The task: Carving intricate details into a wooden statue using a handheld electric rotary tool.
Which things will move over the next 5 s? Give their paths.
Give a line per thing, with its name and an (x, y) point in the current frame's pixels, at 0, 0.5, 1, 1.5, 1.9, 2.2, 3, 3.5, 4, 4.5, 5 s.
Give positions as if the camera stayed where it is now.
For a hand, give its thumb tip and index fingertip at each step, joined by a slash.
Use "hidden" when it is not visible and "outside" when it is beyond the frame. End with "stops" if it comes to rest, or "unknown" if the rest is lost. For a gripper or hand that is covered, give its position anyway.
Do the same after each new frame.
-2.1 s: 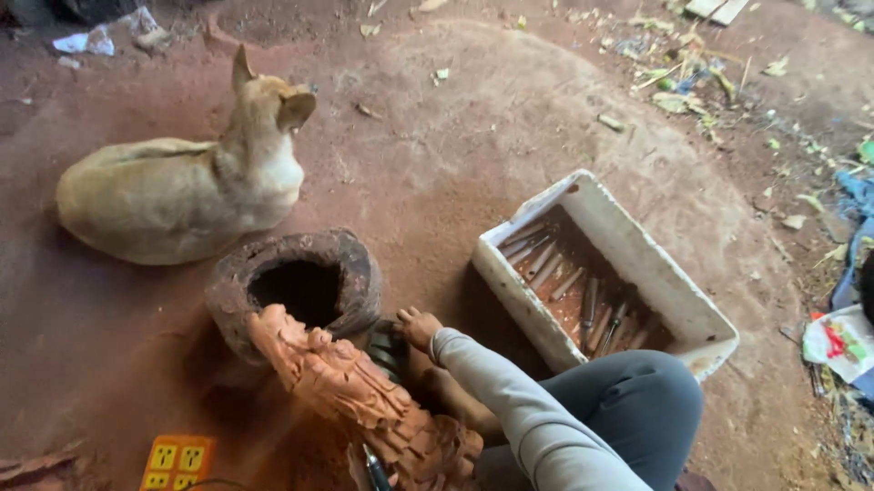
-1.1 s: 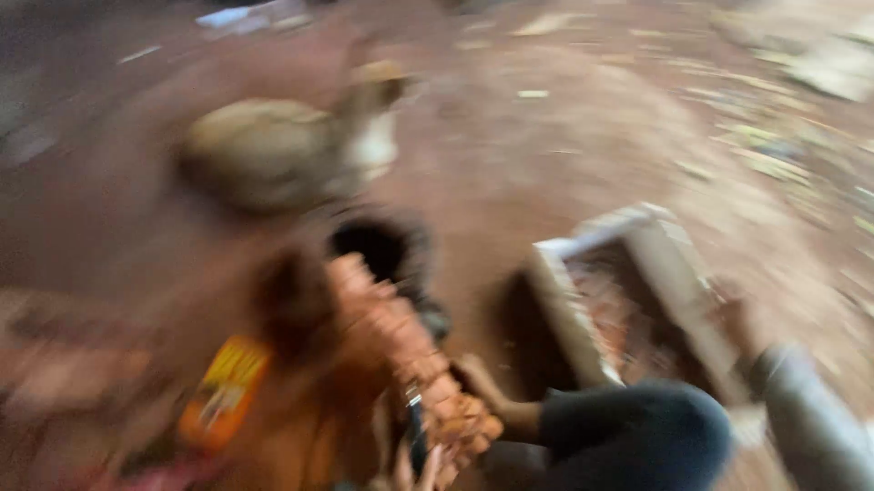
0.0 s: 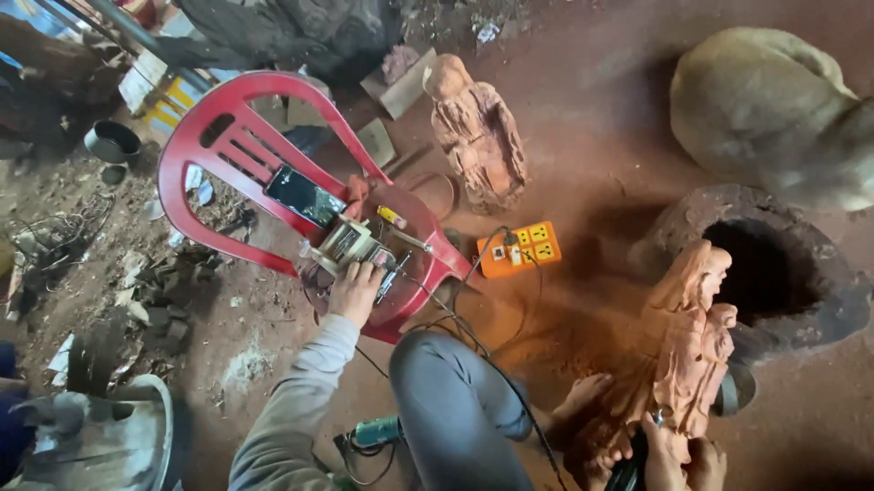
black handheld rotary tool: (642, 453) (615, 482) outside outside outside outside (685, 490) (687, 483) (683, 490) outside outside
light orange wooden statue of a figure with child: (676, 361) (676, 361) (676, 361) (676, 361) (676, 361) (676, 361) (651, 381) (655, 377) (659, 374) (659, 371) (670, 371)
left hand: (371, 279)/(377, 266) (352, 294)/(377, 271) (353, 292)/(370, 276) (344, 289)/(363, 273) (352, 279)/(362, 273) (523, 376)/(534, 357) outside/(684, 481) outside/(687, 482) outside/(705, 488) outside outside
right hand: (649, 423)/(667, 436) (633, 431)/(618, 448) (627, 438)/(609, 459) (643, 443)/(627, 458) (683, 459)/(676, 444) (700, 452)/(678, 441) (665, 429)/(668, 452) (667, 423)/(670, 441) (664, 425)/(674, 448) (661, 425)/(669, 449) (653, 473)/(652, 465)

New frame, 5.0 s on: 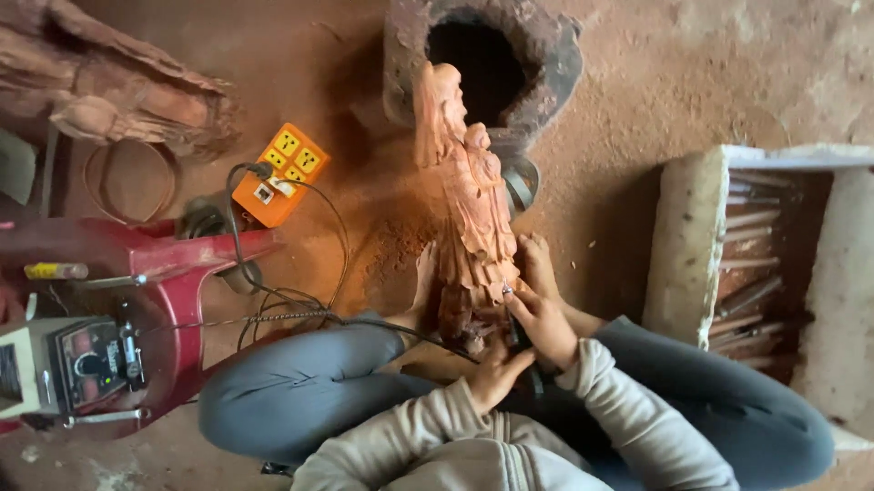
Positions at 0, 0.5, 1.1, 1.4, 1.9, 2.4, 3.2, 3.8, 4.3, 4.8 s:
black handheld rotary tool: (522, 341) (467, 334) (478, 329) (478, 340) (460, 345) (456, 347) (466, 345) (467, 346) (461, 341) (446, 337)
left hand: (528, 354)/(524, 328) (464, 359)/(465, 323) (483, 347)/(479, 308) (483, 363)/(482, 324) (458, 363)/(466, 329) (456, 367)/(464, 330) (470, 364)/(472, 324) (471, 365)/(473, 324) (465, 354)/(478, 316) (443, 353)/(461, 319)
right hand: (510, 299)/(508, 290) (481, 314)/(470, 322) (510, 256)/(505, 267) (487, 315)/(477, 327) (478, 326)/(465, 335) (477, 323)/(461, 339) (482, 319)/(465, 331) (483, 319)/(468, 331) (476, 311)/(463, 330) (468, 313)/(452, 332)

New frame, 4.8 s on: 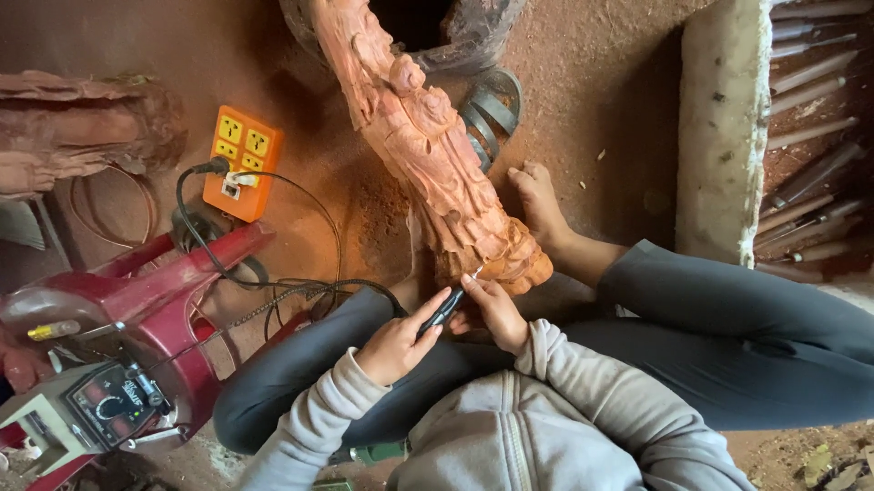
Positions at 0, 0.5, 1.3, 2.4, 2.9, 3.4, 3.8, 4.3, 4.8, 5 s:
black handheld rotary tool: (442, 310) (437, 315) (435, 311) (437, 317) (429, 315) (444, 326) (467, 317) (453, 323) (456, 323) (449, 326)
left hand: (435, 332)/(451, 291) (430, 335)/(446, 296) (424, 331)/(440, 292) (431, 338)/(443, 296) (421, 336)/(436, 296) (440, 352)/(438, 308) (465, 344)/(460, 299) (453, 348)/(447, 306) (458, 349)/(449, 307) (454, 353)/(443, 312)
right hand: (465, 276)/(455, 297) (463, 278)/(454, 307) (458, 276)/(452, 303) (455, 281)/(453, 311) (448, 279)/(445, 311) (459, 292)/(459, 320) (481, 282)/(477, 306) (464, 286)/(462, 313) (467, 286)/(466, 309) (459, 289)/(460, 313)

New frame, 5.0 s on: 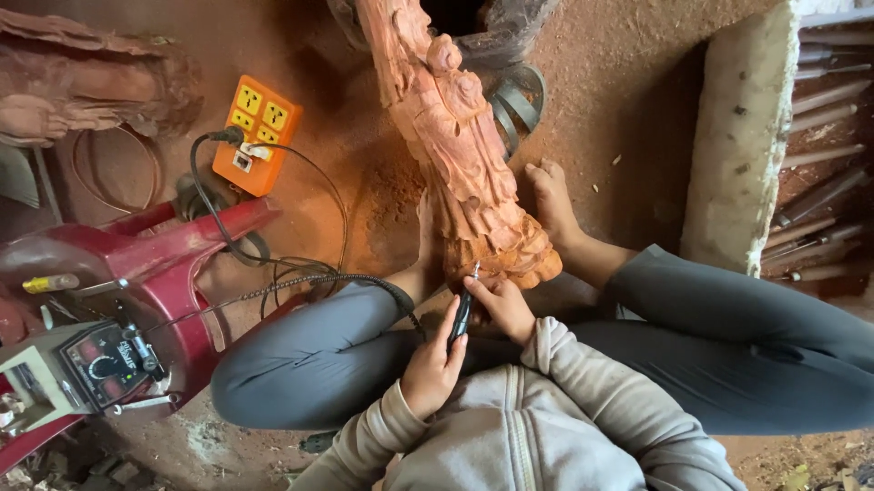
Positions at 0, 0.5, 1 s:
black handheld rotary tool: (460, 318) (489, 306) (486, 302)
left hand: (465, 344)/(457, 302) (487, 332)/(486, 291) (487, 324)/(491, 281)
right hand: (471, 282)/(469, 306) (505, 273)/(497, 296) (498, 263)/(495, 293)

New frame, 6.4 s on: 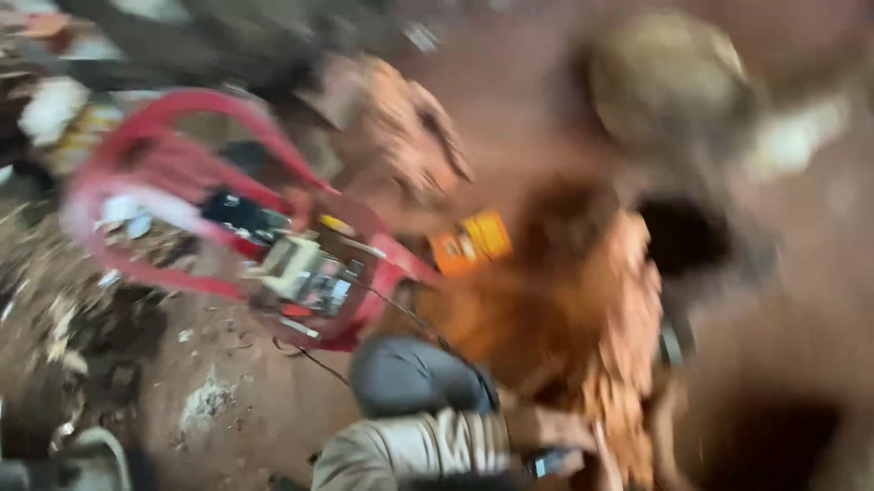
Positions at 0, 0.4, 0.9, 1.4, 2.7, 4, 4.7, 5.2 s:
black handheld rotary tool: (549, 464) (532, 443) (527, 437) (525, 435) (524, 433) (520, 414) (514, 434) (518, 434)
left hand: (573, 444)/(591, 447) (564, 441)/(575, 425) (565, 437)/(577, 426) (563, 435)/(577, 427) (562, 433)/(578, 428) (540, 433)/(553, 422) (554, 445)/(567, 438) (558, 442)/(571, 437)

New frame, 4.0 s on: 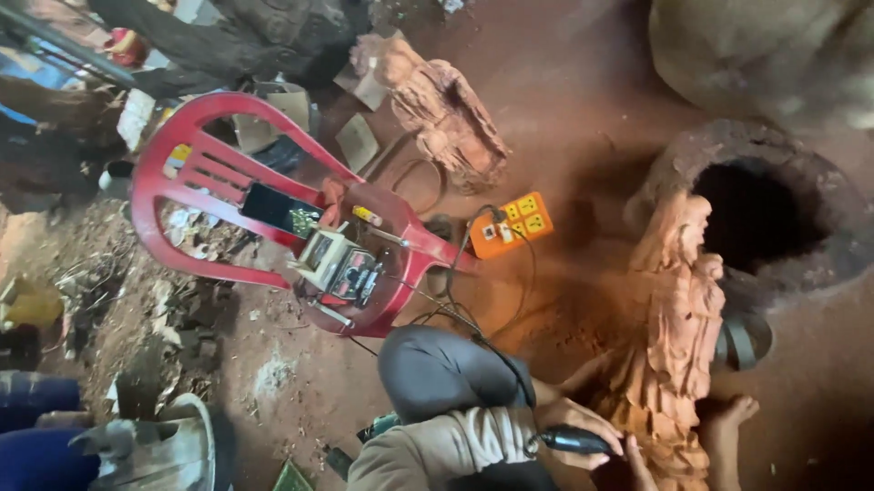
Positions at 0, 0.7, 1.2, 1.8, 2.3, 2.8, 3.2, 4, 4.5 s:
black handheld rotary tool: (576, 441) (573, 460) (577, 461) (585, 471) outside outside outside outside outside
left hand: (599, 465)/(614, 455) (616, 480)/(633, 475) (621, 477)/(638, 475) (633, 482)/(652, 478) outside outside outside outside outside

